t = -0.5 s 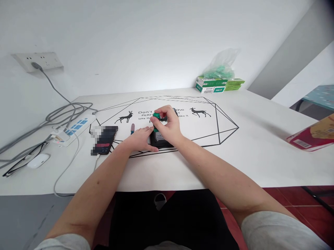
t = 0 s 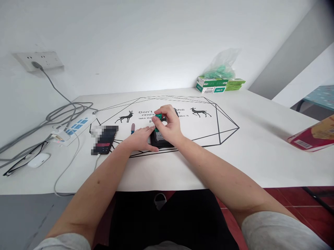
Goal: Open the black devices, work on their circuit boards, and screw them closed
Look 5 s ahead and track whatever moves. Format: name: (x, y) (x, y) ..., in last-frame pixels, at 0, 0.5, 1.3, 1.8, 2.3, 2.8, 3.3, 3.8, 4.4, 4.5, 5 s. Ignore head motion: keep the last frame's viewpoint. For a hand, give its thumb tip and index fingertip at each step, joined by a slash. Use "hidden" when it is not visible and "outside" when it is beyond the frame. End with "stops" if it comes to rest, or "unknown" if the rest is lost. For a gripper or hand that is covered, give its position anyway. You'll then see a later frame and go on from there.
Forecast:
green and black screwdriver: (158, 121) (158, 120) (155, 120) (157, 120) (157, 120) (158, 120) (182, 128) (181, 127) stops
black square device: (162, 138) (162, 138) (162, 138) (162, 138) (162, 138) (162, 138) (162, 138) (163, 137) (156, 130) (152, 130) (149, 130)
left hand: (160, 150)/(158, 127) (159, 150)/(158, 128) (159, 150)/(157, 130) (159, 150)/(158, 129) (159, 150)/(158, 129) (159, 150)/(157, 129) (158, 150)/(155, 127) (159, 151)/(155, 127) (158, 147)/(153, 126) (158, 146)/(155, 127) (152, 145)/(149, 126)
right hand: (155, 117)/(154, 115) (152, 118)/(157, 114) (150, 119)/(151, 114) (151, 119)/(154, 115) (150, 121)/(155, 115) (152, 116)/(156, 112) (176, 120)/(176, 117) (160, 126)/(166, 129) (152, 114)/(154, 113) (146, 121)/(148, 113) (150, 143)/(147, 122)

